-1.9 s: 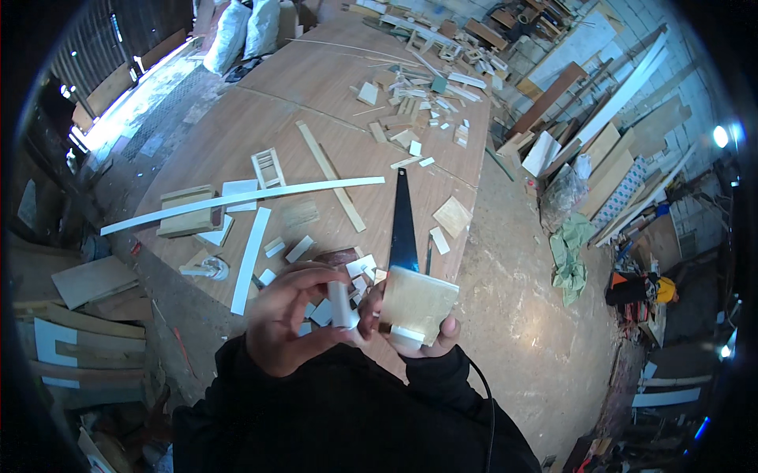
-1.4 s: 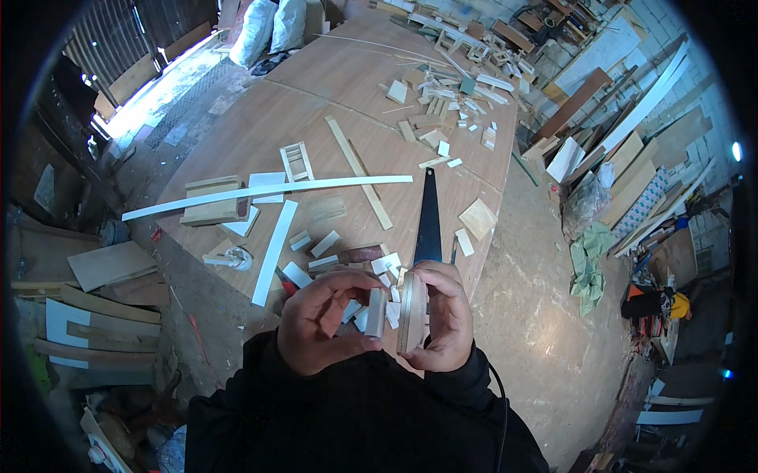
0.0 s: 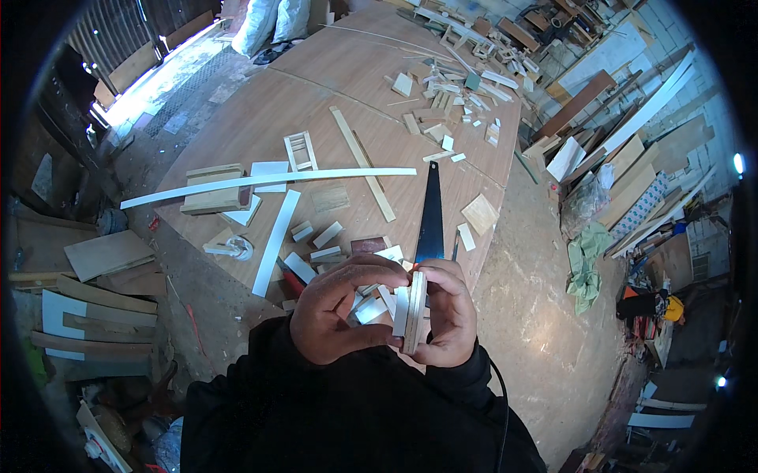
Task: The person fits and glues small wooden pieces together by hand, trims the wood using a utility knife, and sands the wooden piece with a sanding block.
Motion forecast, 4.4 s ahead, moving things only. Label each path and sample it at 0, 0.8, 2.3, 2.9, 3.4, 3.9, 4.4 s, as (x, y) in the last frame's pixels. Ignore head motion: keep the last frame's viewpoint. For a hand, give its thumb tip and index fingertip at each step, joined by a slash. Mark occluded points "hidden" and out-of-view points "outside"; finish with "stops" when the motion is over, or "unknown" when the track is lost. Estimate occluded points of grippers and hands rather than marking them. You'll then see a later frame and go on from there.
square plywood panel with a small block attached: (416, 312) (424, 302) (384, 291) (355, 305) (342, 306) (332, 304) (323, 302)
small pale wooden block: (402, 311) (413, 301) (380, 265) (347, 281) (334, 280) (336, 281) (311, 281)
left hand: (396, 342)/(399, 278) (409, 333)/(411, 278) (351, 277)/(351, 247) (327, 293)/(329, 269) (314, 293)/(316, 269) (315, 294)/(317, 270) (296, 287)/(302, 266)
right hand: (396, 349)/(421, 270) (400, 340)/(424, 264) (423, 282)/(363, 269) (390, 297)/(334, 282) (378, 296)/(318, 285) unknown

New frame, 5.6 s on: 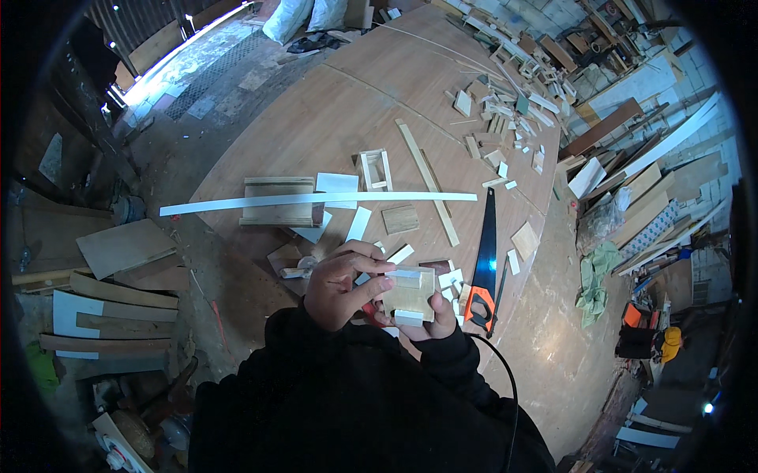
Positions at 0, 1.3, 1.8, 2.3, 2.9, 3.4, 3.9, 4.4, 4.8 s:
square plywood panel with a small block attached: (409, 293) (403, 215) (409, 159) (389, 144) stops
grooved wooden block: (400, 219) (400, 219) (400, 219) (400, 219) (400, 219) (403, 236) (423, 251) (440, 306) (420, 328)
left hand: (388, 286)/(390, 271) (295, 226)/(305, 228) (294, 216)/(302, 221) (296, 206)/(303, 213) (334, 225)/(337, 228) (322, 259)/(326, 260) (354, 310)/(357, 308) (402, 330)/(397, 314) (398, 336)/(389, 323)
right hand: (444, 298)/(388, 273) (396, 227)/(412, 213) (404, 172)/(422, 160) (393, 149)/(407, 147) (405, 235)/(404, 210) (402, 254)/(412, 228) (438, 254)/(419, 249) (447, 308)/(434, 290) (430, 327)/(415, 309)

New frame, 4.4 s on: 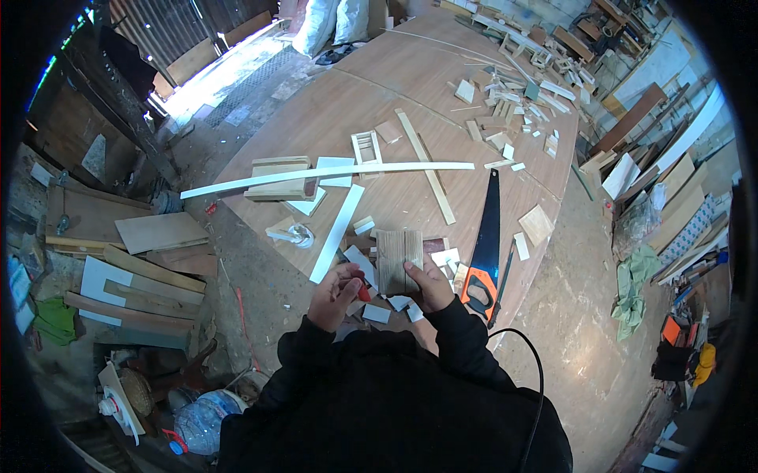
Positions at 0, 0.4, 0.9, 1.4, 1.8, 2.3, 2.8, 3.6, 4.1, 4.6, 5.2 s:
grooved wooden block: (399, 260) (375, 282) (347, 291) (350, 293) (349, 288) (329, 302) (328, 308) (331, 315) (331, 312) (321, 303) (296, 300)
red utility knife: (362, 291) (362, 291) (362, 291) (362, 291) (362, 291) (362, 291) (362, 291) (362, 291) (362, 291) (355, 277) (355, 267)
left hand: (357, 281)/(358, 269) (355, 290)/(353, 278) (330, 289)/(323, 277) (328, 293)/(325, 285) (331, 291)/(326, 284) (318, 303)/(319, 300) (325, 312)/(317, 308) (335, 322)/(326, 315) (333, 318)/(324, 314) (315, 311)/(312, 301) (287, 307)/(295, 295)
right hand: (408, 264)/(400, 248) (386, 282)/(377, 265) (362, 299)/(353, 284) (365, 301)/(357, 285) (360, 308)/(355, 290) (350, 323)/(340, 297) (351, 325)/(339, 301) (352, 333)/(341, 311) (353, 330)/(343, 309) (357, 272)/(355, 268) (357, 280)/(359, 265)

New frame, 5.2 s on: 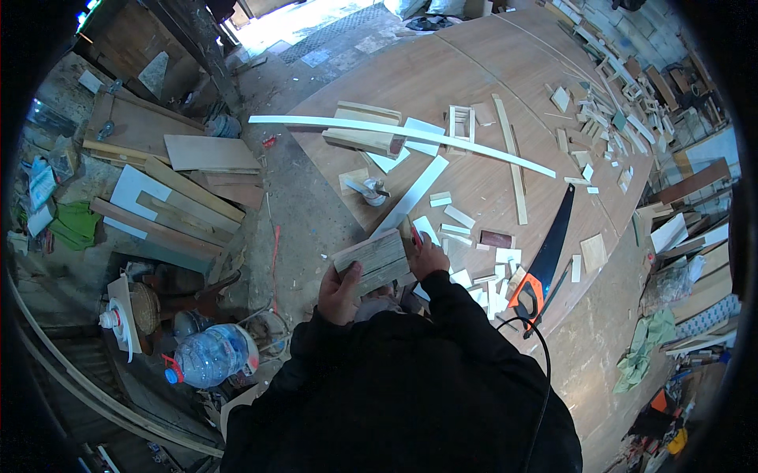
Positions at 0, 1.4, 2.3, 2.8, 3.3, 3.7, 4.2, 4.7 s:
grooved wooden block: (372, 261) (409, 259) (408, 263) (414, 261) (428, 260) (393, 240) (416, 262) (413, 257)
red utility knife: (416, 238) (450, 292) (440, 291) (444, 289) (447, 288) (456, 285) (455, 295) (453, 294)
left hand: (356, 265)/(364, 254) (402, 280)/(392, 251) (404, 282)/(392, 255) (411, 283)/(397, 256) (423, 286)/(408, 258) (384, 262)/(371, 235) (405, 278)/(390, 243) (407, 280)/(394, 246)
right hand: (418, 252)/(424, 238) (455, 314)/(465, 287) (439, 312)/(455, 283) (444, 314)/(459, 283) (444, 310)/(463, 283) (454, 311)/(468, 283) (455, 318)/(467, 293) (454, 319)/(465, 292)

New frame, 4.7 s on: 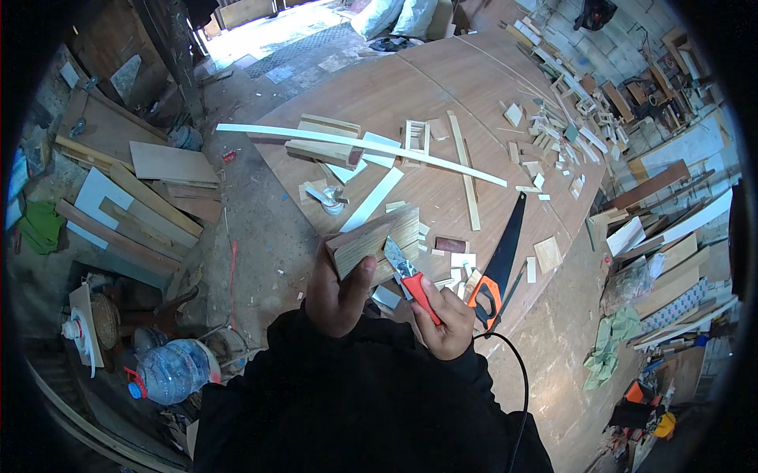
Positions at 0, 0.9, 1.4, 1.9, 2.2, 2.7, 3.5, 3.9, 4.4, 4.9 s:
grooved wooden block: (374, 242) (376, 241) (364, 240) (364, 244) (368, 247) (392, 277) (367, 260) (365, 261) (362, 266) (375, 269)
red utility knife: (413, 283) (410, 278) (402, 279) (402, 280) (402, 283) (489, 263) (413, 299) (408, 298) (407, 297) (416, 301)
left hand: (370, 262)/(356, 235) (379, 266)/(358, 243) (361, 260)/(347, 236) (361, 266)/(347, 242) (364, 270)/(350, 250) (386, 296)/(376, 273) (360, 277)/(349, 253) (357, 279)/(345, 254) (355, 283)/(344, 262) (371, 287)/(357, 262)
right hand: (415, 308)/(424, 278) (409, 304)/(423, 272) (405, 304)/(416, 273) (403, 305)/(416, 272) (400, 307)/(415, 275) (472, 285)/(498, 257) (421, 323)/(427, 295) (414, 323)/(421, 294) (413, 323)/(421, 293) (419, 325)/(429, 295)

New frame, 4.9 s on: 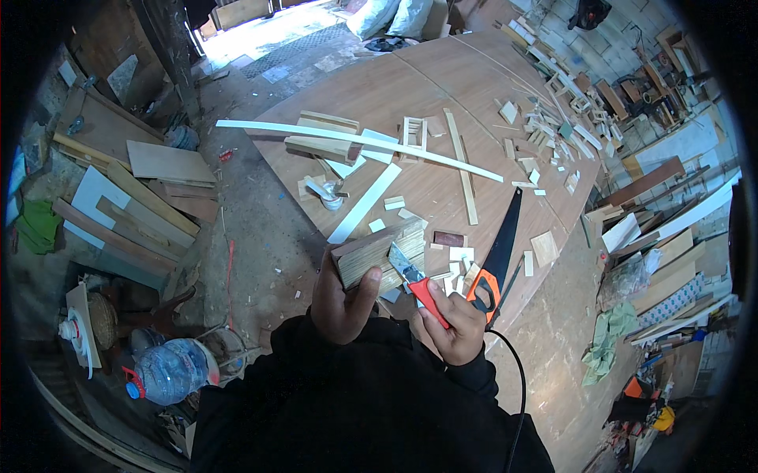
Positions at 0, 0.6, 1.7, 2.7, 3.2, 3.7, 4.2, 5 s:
grooved wooden block: (379, 254) (390, 248) (392, 247) (402, 247) (406, 247) stops
red utility knife: (419, 287) (423, 286) (425, 280) (429, 280) (428, 279) (428, 279) (430, 268) (464, 280)
left hand: (376, 272)/(361, 248) (385, 265)/(363, 238) (383, 262)/(363, 237) (399, 271)/(382, 245) (404, 271)/(387, 243) (407, 266)/(392, 247) (417, 276)/(399, 252) (403, 254)/(387, 236)
right hand: (423, 312)/(432, 281) (431, 311)/(440, 280) (431, 306)/(441, 275) (431, 303)/(445, 273) (427, 304)/(443, 273) (426, 304)/(444, 273) (429, 298)/(448, 265) (449, 297)/(476, 266)

